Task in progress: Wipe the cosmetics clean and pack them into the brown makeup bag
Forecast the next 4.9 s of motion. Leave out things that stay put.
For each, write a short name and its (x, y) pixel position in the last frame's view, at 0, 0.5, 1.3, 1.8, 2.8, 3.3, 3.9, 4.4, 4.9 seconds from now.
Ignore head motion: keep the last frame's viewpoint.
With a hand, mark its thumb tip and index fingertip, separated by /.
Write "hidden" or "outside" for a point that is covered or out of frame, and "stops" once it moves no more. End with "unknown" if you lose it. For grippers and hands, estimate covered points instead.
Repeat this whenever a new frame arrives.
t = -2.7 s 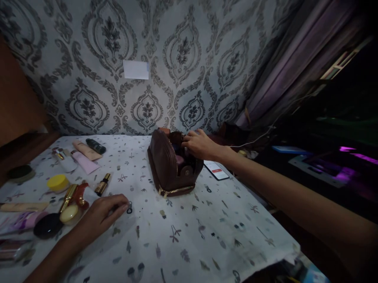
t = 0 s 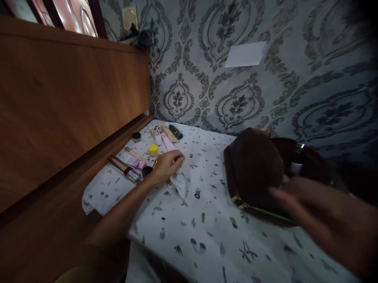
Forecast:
slim beige cosmetic tube: (137, 155) (137, 156) (157, 148) (224, 184) (209, 183) (212, 183) (216, 181) (248, 175) (314, 176)
left hand: (183, 158)/(184, 162) (129, 152)/(134, 150) (150, 150)/(147, 152) (211, 183)/(200, 191) (203, 185)/(200, 181) (200, 175)/(196, 175) (203, 176)/(199, 172) (234, 172)/(223, 167) (300, 156)/(283, 154)

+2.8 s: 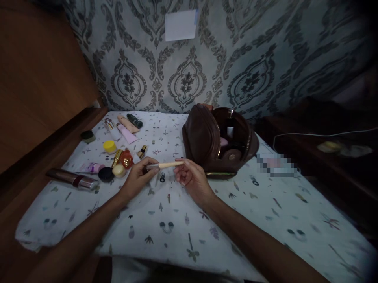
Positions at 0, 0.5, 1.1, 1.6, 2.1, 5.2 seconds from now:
slim beige cosmetic tube: (167, 165) (169, 164) (172, 162) (204, 147) (272, 131) hidden
left hand: (160, 169)/(158, 166) (154, 161)/(154, 161) (156, 161)/(155, 158) (178, 149)/(173, 146) (220, 119)/(210, 121) unknown
right hand: (183, 161)/(176, 160) (178, 167)/(173, 159) (182, 162)/(175, 156) (207, 149)/(194, 141) (216, 154)/(199, 154) (213, 157)/(199, 162)

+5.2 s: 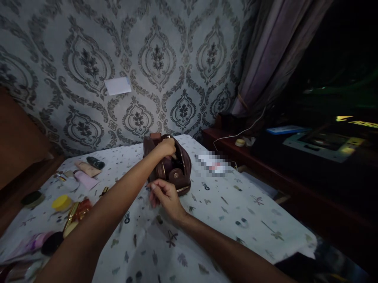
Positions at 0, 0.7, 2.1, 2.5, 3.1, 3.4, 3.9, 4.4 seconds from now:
round pink container: (167, 162) (167, 162) hidden hidden hidden hidden hidden (162, 149)
right hand: (151, 183)/(147, 190) (161, 171)/(156, 177) (163, 162)/(162, 161) (167, 163)/(165, 161) (166, 162)/(164, 161) (168, 163)/(166, 162) (167, 159)/(164, 160) (165, 149)/(158, 145)

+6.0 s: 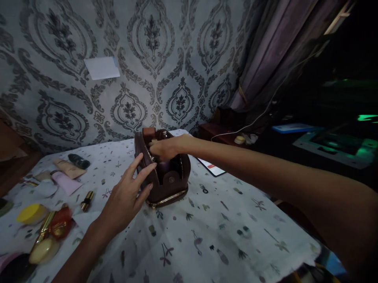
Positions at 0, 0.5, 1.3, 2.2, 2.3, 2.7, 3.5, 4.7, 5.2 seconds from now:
small jar with yellow lid: (32, 215) (32, 215) (32, 215) (31, 205) (30, 206) (62, 213) (159, 131) hidden hidden
left hand: (149, 182)/(156, 165) (128, 204)/(133, 185) (107, 216)/(111, 214) (103, 220)/(109, 213) (103, 220)/(109, 214) (102, 219)/(112, 211) (149, 182)/(159, 168) (153, 183)/(156, 170) (153, 183)/(156, 170)
right hand: (156, 159)/(155, 161) (145, 149)/(154, 155) (55, 204)/(57, 198) (24, 192)/(24, 202) (23, 193)/(22, 204) (48, 226)/(50, 205) (154, 133)/(158, 124) unknown

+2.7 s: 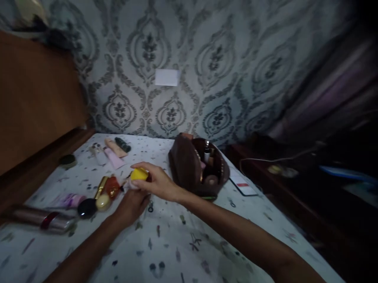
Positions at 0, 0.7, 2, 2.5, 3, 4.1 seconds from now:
small jar with yellow lid: (138, 178) (221, 140) hidden hidden hidden (205, 174)
left hand: (149, 195)/(155, 192) (199, 178)/(207, 170) (202, 180)/(205, 170) (202, 180)/(205, 170) (201, 180)/(204, 170) (197, 180)/(203, 171)
right hand: (133, 183)/(131, 169) (221, 140)/(223, 133) unknown

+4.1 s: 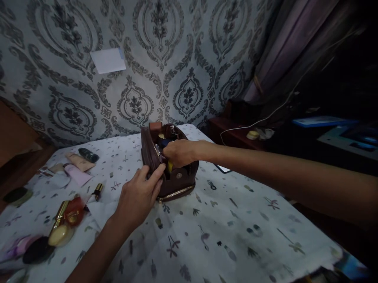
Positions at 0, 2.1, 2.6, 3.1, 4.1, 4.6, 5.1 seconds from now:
brown makeup bag: (168, 165) (173, 167) (174, 167) (173, 162) (176, 162) (176, 165) (167, 165)
left hand: (156, 179)/(162, 165) (157, 186)/(163, 168) (166, 177)/(169, 166) (167, 197)/(180, 190) (174, 199)/(181, 192) (170, 194)/(178, 185) (170, 195)/(175, 183)

